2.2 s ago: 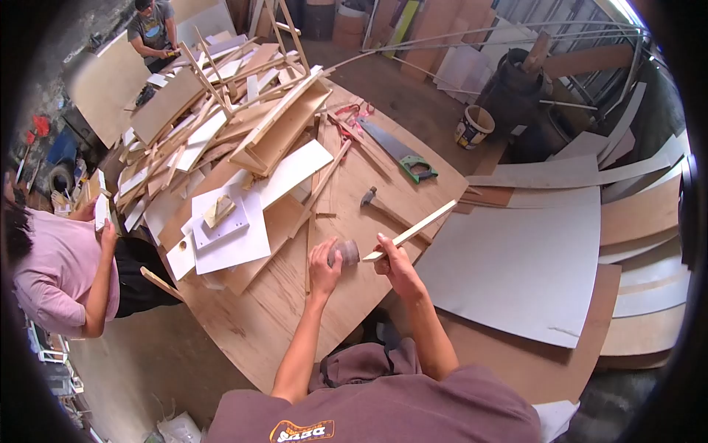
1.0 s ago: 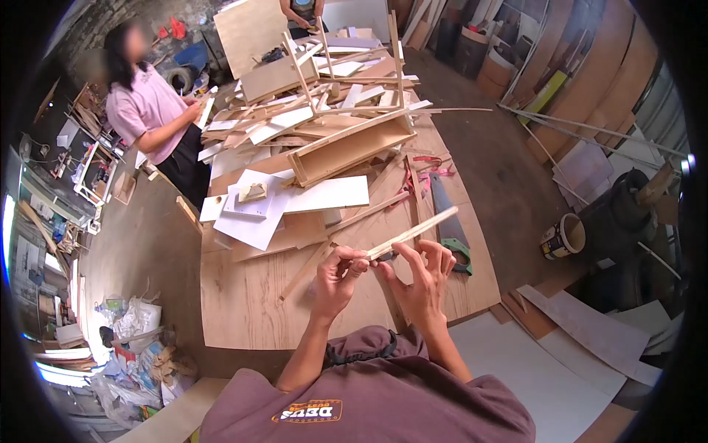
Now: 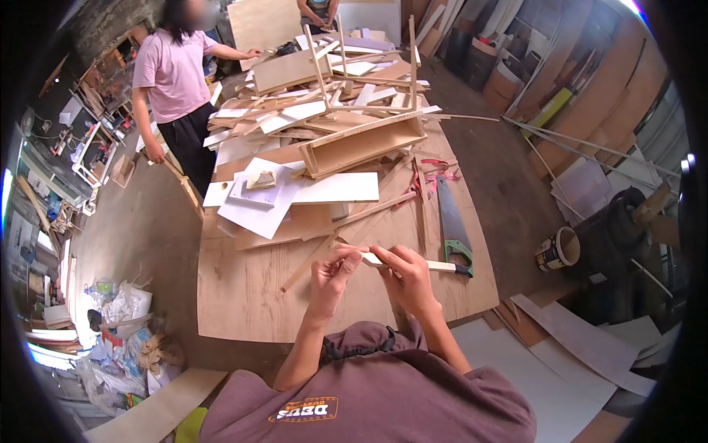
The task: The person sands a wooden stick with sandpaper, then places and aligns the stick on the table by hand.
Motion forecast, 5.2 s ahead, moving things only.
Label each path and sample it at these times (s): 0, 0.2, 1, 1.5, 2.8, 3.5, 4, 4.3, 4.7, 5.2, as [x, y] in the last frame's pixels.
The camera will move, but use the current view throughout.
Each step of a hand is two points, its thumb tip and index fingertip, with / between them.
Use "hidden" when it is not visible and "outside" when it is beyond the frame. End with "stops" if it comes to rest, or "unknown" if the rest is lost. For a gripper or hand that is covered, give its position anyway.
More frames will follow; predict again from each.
thin wooden stick with angled ends: [410, 264] [415, 265] [422, 267] [455, 268] [430, 261] [446, 242] [460, 276] [459, 284] [456, 288] [449, 276]
left hand: [357, 253]/[366, 255] [366, 251]/[378, 254] [387, 260]/[390, 255] [393, 257]/[396, 252] [369, 256]/[371, 247] [419, 289]/[421, 263] [425, 285]/[425, 279] [420, 283]/[422, 267] [418, 273]/[418, 260] [395, 253]/[397, 252]
right hand: [381, 266]/[373, 245] [393, 269]/[385, 247] [400, 271]/[392, 248] [408, 271]/[411, 245] [419, 271]/[417, 247] [438, 242]/[448, 228] [436, 284]/[441, 272] [444, 284]/[449, 276] [434, 286]/[438, 270] [439, 285]/[446, 275]

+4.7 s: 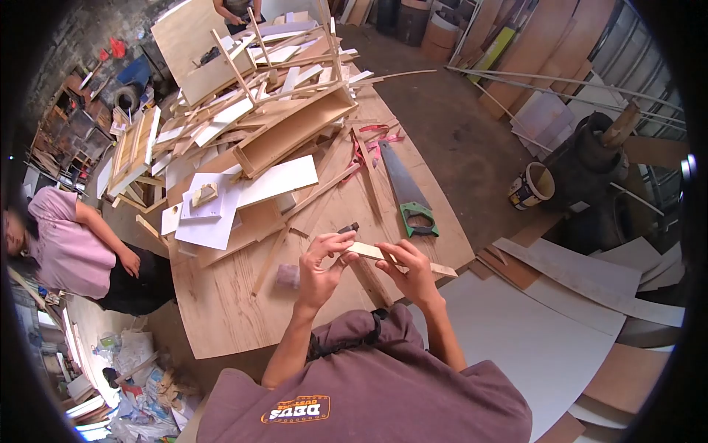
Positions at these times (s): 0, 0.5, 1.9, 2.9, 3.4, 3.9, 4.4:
thin wooden stick with angled ends: [403, 259] [397, 246] [371, 282] [399, 300] [442, 281] [449, 283] [430, 287]
reddish-brown sandpaper: [289, 275] [289, 275] [299, 277] [333, 288] [389, 268] [407, 255] [403, 258]
left hand: [356, 253]/[352, 240] [332, 236]/[337, 234] [296, 275]/[289, 267] [334, 276]/[331, 260] [386, 263]/[389, 237] [398, 253]/[402, 235] [395, 257]/[395, 240]
right hand: [379, 262]/[379, 245] [382, 260]/[385, 249] [328, 287]/[328, 286] [356, 277]/[357, 273] [399, 266]/[398, 263] [421, 260]/[421, 256] [413, 260]/[417, 255]

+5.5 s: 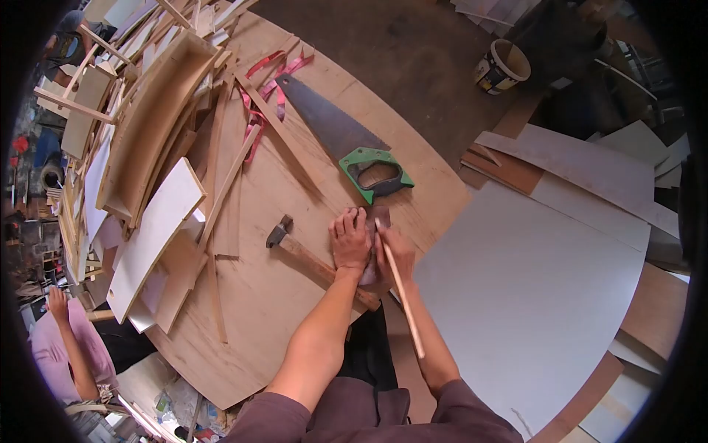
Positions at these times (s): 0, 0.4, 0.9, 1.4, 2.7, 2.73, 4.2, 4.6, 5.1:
thin wooden stick with angled ends: [400, 290] [401, 294] [410, 278] [400, 286] [399, 282] [397, 289] [399, 313] [400, 294] [398, 295]
right hand: [379, 237]/[379, 228] [378, 240]/[380, 236] [377, 231]/[379, 228] [373, 231]/[377, 228] [375, 226]/[376, 223] [376, 233]/[377, 231] [377, 258]/[379, 259] [374, 238]/[377, 238] [376, 238]/[377, 236]

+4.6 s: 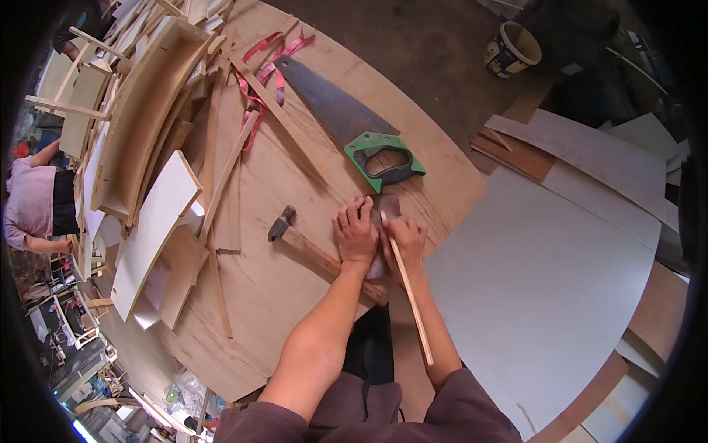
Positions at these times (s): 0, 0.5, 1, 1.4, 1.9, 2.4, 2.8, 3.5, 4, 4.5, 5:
thin wooden stick with angled ends: [409, 290] [408, 290] [413, 297] [416, 271] [411, 274] [410, 285] [412, 270] [413, 315] [414, 319] stops
right hand: [383, 230]/[386, 230] [384, 230]/[385, 227] [387, 234]/[391, 238] [384, 214]/[388, 213] [386, 215]/[387, 212] [386, 224]/[387, 220] [381, 210]/[384, 206] [389, 260]/[392, 256] [389, 259]/[392, 259] [393, 266]/[396, 263] [390, 265]/[393, 262]

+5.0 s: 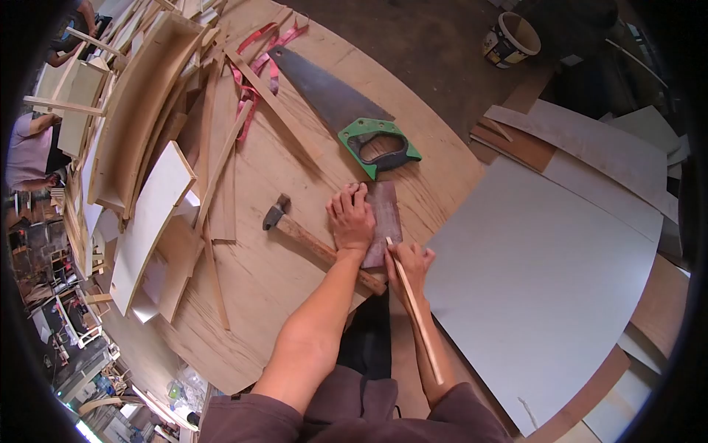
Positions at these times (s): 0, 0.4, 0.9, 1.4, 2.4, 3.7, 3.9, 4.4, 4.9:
thin wooden stick with angled ends: [416, 310] [414, 306] [411, 304] [406, 308] [415, 298] [415, 274] [423, 268] [408, 276] [414, 297]
right hand: [387, 253]/[390, 250] [387, 246]/[390, 241] [387, 245]/[390, 242] [388, 248]/[389, 246] [382, 238]/[390, 246] [384, 211]/[386, 207] [385, 214]/[388, 203] [382, 212]/[385, 203] [389, 235]/[387, 227]

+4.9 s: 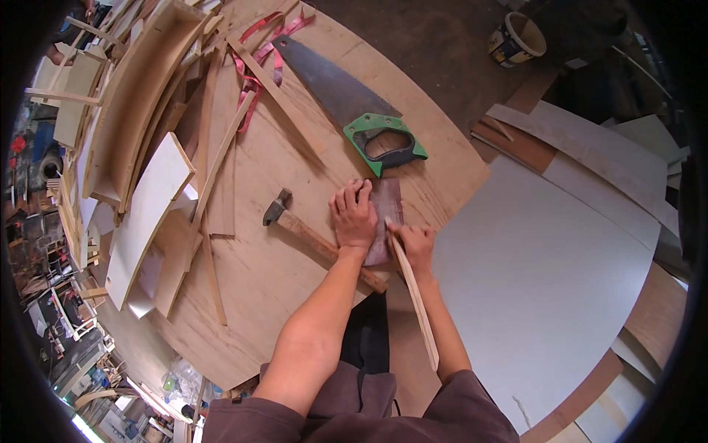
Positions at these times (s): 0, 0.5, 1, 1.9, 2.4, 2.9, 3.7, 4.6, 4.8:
thin wooden stick with angled ends: [416, 297] [426, 289] [425, 293] [429, 277] [426, 271] [427, 268] [422, 300] [422, 283] [425, 293]
right hand: [392, 234]/[390, 226] [391, 230]/[391, 221] [391, 233]/[394, 225] [400, 216]/[404, 210] [398, 209]/[401, 203] [394, 209]/[398, 203] [398, 239]/[401, 233] [396, 221]/[399, 212] [396, 231]/[399, 223]

